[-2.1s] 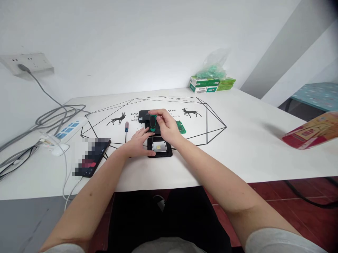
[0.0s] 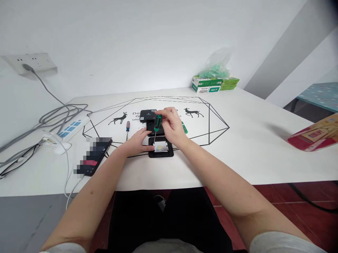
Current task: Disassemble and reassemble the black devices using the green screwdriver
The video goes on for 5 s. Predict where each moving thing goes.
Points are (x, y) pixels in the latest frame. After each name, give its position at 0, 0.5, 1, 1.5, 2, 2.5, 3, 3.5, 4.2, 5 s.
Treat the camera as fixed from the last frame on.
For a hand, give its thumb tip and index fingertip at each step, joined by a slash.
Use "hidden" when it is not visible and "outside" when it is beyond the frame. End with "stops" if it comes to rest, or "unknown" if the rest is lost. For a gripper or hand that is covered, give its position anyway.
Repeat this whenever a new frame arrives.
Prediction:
green and black screwdriver: (157, 126) (157, 125) (155, 126) (157, 125) (157, 126) (159, 124) (161, 120) (160, 123) (154, 130) (155, 133)
left hand: (155, 148)/(152, 133) (154, 148)/(153, 130) (155, 146)/(151, 128) (154, 147)/(152, 132) (154, 147)/(152, 132) (153, 147)/(152, 131) (149, 136)/(149, 138) (148, 137)/(149, 127) (155, 155)/(156, 144) (154, 155)/(156, 139)
right hand: (164, 119)/(154, 114) (155, 123)/(159, 112) (161, 121)/(152, 114) (154, 124)/(159, 113) (164, 119)/(155, 114) (156, 121)/(160, 111) (160, 117)/(167, 108) (157, 120)/(163, 111) (150, 132)/(154, 122) (158, 121)/(155, 125)

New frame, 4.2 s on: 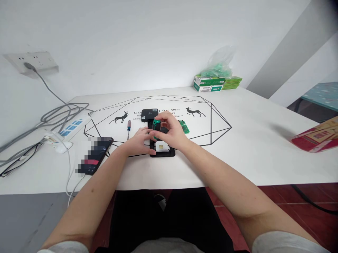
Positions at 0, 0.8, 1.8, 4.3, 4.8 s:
left hand: (156, 154)/(157, 144) (155, 155)/(157, 139) (156, 154)/(157, 131) stops
right hand: (151, 131)/(155, 121) (160, 120)/(157, 124) (163, 121)/(152, 120) (152, 130)/(156, 118) (163, 122)/(153, 119)

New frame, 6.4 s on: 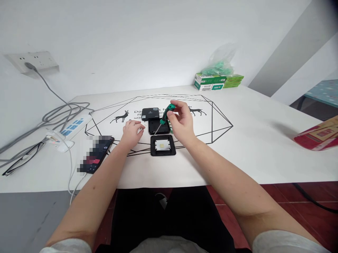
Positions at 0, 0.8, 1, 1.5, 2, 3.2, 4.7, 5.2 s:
green and black screwdriver: (164, 118) (168, 122) (168, 122) stops
left hand: (142, 130)/(145, 129) (157, 153)/(156, 144) (157, 153)/(154, 144) (157, 151)/(157, 135) stops
right hand: (168, 112)/(169, 104) (166, 119)/(165, 112) (166, 119)/(165, 112) (162, 120)/(166, 115) (163, 119)/(160, 118) (167, 114)/(166, 112) (169, 117)/(162, 114) (167, 119)/(161, 112)

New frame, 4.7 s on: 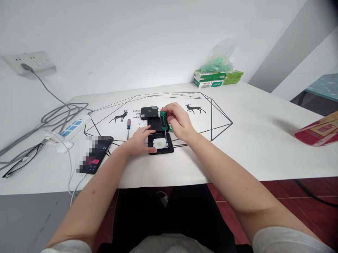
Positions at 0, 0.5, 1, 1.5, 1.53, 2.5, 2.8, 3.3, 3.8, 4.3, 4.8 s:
green and black screwdriver: (165, 124) (166, 123) (166, 123) (166, 123) (166, 123) (165, 118) (162, 119) (167, 116) (185, 108) (189, 114) (194, 124)
right hand: (167, 115)/(161, 113) (166, 117)/(159, 111) (163, 116)/(164, 112) (169, 115)/(162, 111) (170, 115)/(161, 111) (163, 112)/(171, 104) (161, 115)/(168, 107) (167, 110)/(172, 103) (181, 108)/(180, 103) (184, 115)/(186, 112) (162, 151)/(159, 144)

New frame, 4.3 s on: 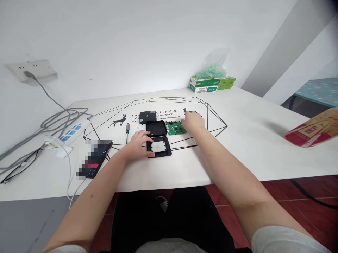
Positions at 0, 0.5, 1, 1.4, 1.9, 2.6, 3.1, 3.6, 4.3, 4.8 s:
green and black screwdriver: (184, 118) (188, 127) stops
silver metal plate with yellow pad: (158, 146) (158, 146) (166, 141) (179, 145) stops
green circuit board: (176, 128) (176, 128) (176, 128) (176, 128) (173, 128) (168, 120) (153, 131) (153, 130) (157, 129) (156, 129)
left hand: (154, 154)/(153, 143) (154, 156)/(152, 145) (154, 155)/(153, 134) (155, 156)/(154, 137) (155, 153)/(154, 138) (150, 140)/(150, 133) (151, 137)/(148, 128) (150, 137)/(149, 129) stops
right hand: (182, 119)/(183, 116) (160, 154)/(157, 147) (170, 148)/(167, 140) (177, 146)/(176, 139) (177, 136)/(177, 136) (173, 120)/(173, 121) (157, 132)/(156, 135) (157, 134)/(153, 136) (165, 135)/(169, 137) (164, 135)/(168, 136)

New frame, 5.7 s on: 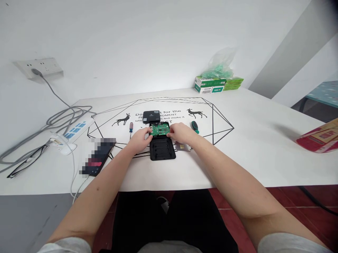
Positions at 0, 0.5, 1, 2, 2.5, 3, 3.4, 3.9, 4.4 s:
green and black screwdriver: (196, 129) (196, 129) (196, 129) (196, 129) (196, 129) (196, 129) (196, 129) (196, 130) (188, 120)
silver metal plate with yellow pad: (183, 148) (183, 148) (183, 147) (170, 140) (161, 148) stops
left hand: (151, 136)/(152, 134) (151, 136)/(153, 135) (152, 137)/(154, 136) (153, 149)/(155, 137) (153, 150)/(155, 137) (153, 149)/(155, 135) (155, 149)/(157, 136) (158, 153)/(159, 147) (142, 135)/(143, 128)
right hand: (169, 135)/(171, 136) (169, 135)/(171, 136) (177, 150)/(178, 141) (172, 147)/(169, 139) (162, 155)/(164, 150) (161, 156)/(159, 150) (165, 132)/(166, 131) (186, 125)/(192, 121) (182, 116)/(183, 112)

